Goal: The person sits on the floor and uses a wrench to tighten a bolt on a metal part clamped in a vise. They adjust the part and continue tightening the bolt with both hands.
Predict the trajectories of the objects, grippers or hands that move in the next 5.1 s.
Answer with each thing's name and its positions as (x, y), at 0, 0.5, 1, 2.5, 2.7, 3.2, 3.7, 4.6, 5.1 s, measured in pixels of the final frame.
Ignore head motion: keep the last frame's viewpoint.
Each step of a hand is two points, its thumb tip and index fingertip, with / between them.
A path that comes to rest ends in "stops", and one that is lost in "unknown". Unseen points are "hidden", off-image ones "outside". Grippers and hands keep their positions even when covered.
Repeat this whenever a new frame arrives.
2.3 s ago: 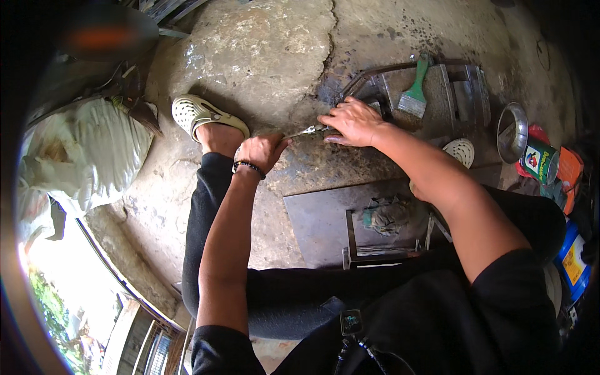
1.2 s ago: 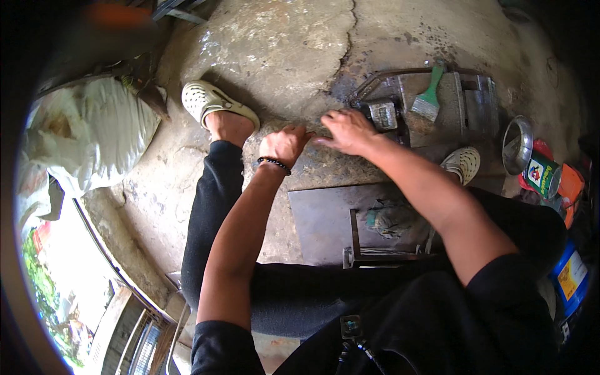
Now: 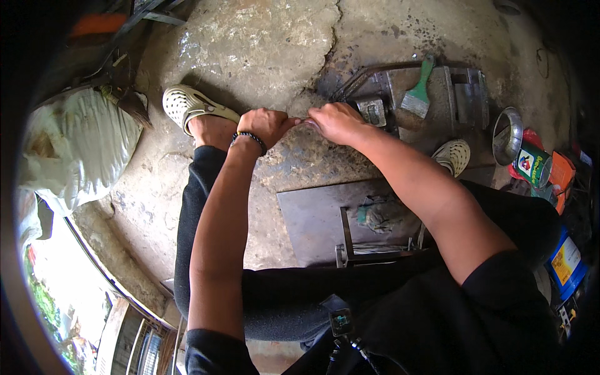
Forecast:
metal adjustable wrench: (302, 121) (307, 122) (306, 122) (305, 140) (305, 137) (306, 131) (283, 163) (313, 136) (298, 101)
left hand: (298, 120)/(280, 125) (302, 133)/(288, 114) (300, 128)/(294, 117) (300, 142)/(294, 151) (299, 142)/(290, 148) (301, 128)/(282, 149) (284, 171)/(278, 176) (321, 146)/(315, 150) (294, 92)/(285, 97)
right hand: (313, 122)/(317, 120) (304, 121)/(323, 131) (319, 134)/(315, 115) (303, 114)/(304, 113) (332, 77)/(325, 88) (522, 119)/(498, 104) (587, 180)/(577, 146) unknown

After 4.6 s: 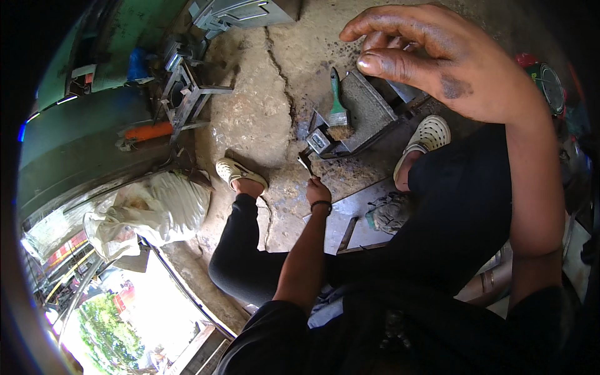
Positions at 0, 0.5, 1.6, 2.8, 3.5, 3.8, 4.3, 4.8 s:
metal adjustable wrench: (308, 170) (282, 152) (287, 164) (307, 181) (281, 151) (268, 158) (301, 178) (304, 176)
left hand: (314, 175)/(316, 179) (276, 147)/(271, 153) (282, 169)/(285, 172) (309, 193)/(307, 192) (273, 150)/(270, 154) (260, 160)/(257, 166) (302, 192)/(299, 189) (306, 189)/(303, 184)
right hand: (356, 78)/(358, 43) (376, 66)/(383, 41) (377, 95)/(362, 54) (395, 90)/(375, 48) (381, 96)/(358, 51) (377, 95)/(350, 48) (390, 106)/(366, 53) (390, 109)/(358, 55)

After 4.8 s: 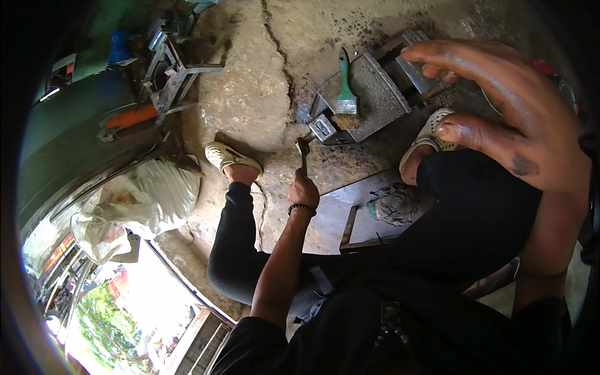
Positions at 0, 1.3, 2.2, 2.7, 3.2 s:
metal adjustable wrench: (304, 163) (298, 167) (282, 149) (258, 139) (299, 163)
left hand: (306, 178)/(303, 172) (300, 182)/(296, 178) (273, 152)/(276, 154) (253, 146)/(251, 148) (300, 176)/(296, 175)
right hand: (452, 135)/(421, 55) (460, 141)/(437, 62) (473, 134)/(440, 53) (461, 131)/(436, 48) (463, 135)/(442, 60)

